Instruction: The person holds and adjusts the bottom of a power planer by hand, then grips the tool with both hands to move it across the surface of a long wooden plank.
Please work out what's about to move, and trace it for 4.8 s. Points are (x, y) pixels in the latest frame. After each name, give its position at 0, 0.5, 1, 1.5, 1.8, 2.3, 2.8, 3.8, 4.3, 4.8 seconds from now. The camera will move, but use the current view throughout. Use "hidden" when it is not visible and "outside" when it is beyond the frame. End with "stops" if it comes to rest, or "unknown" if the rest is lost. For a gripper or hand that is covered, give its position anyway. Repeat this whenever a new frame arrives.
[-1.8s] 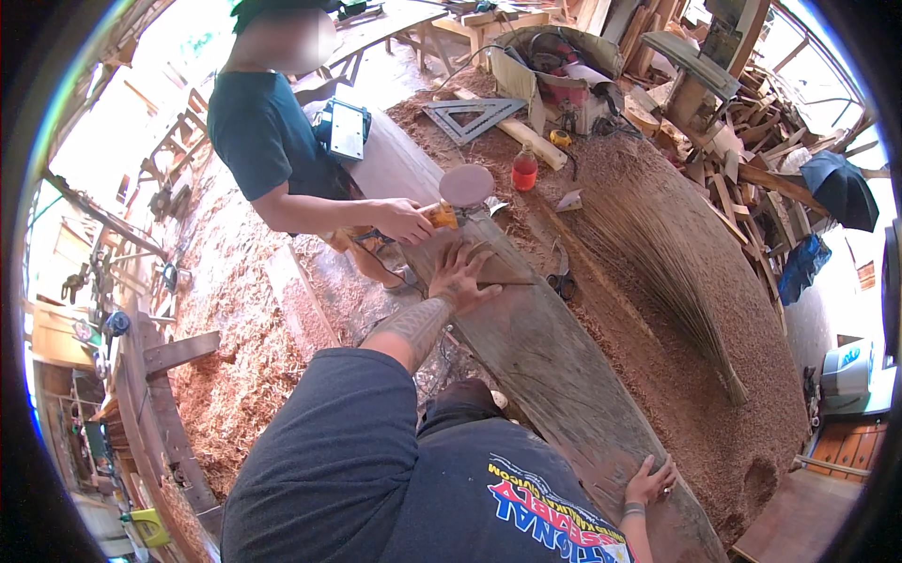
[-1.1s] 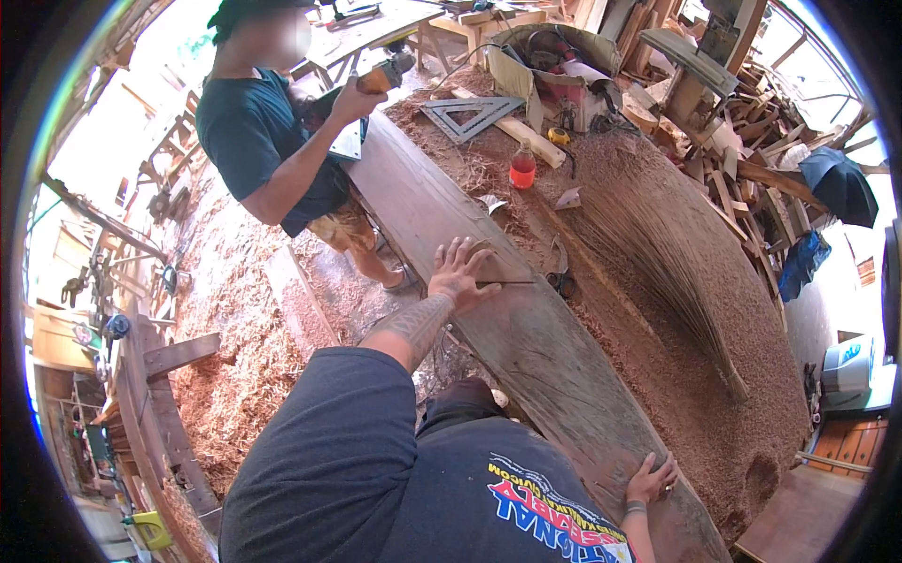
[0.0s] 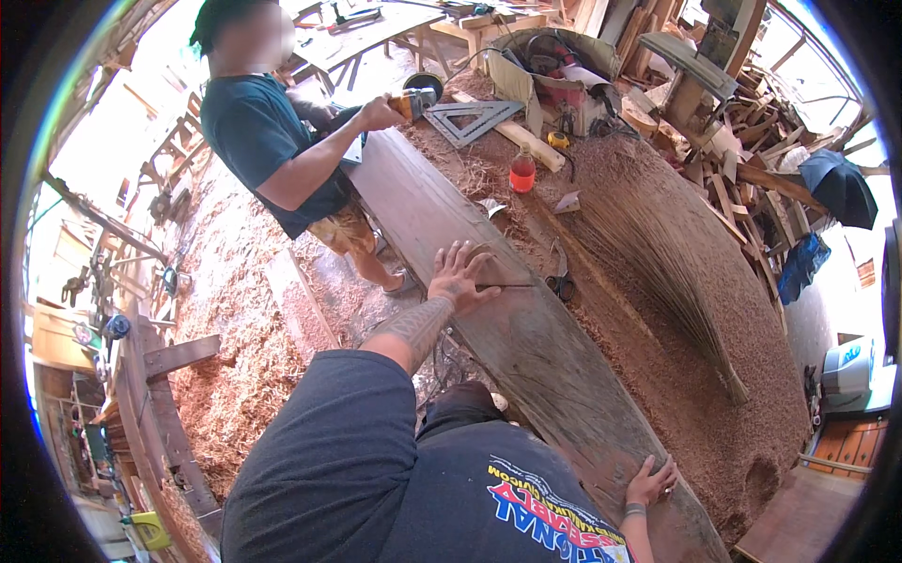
yellow angle grinder: (410, 103) (404, 90) (382, 105) (369, 117) stops

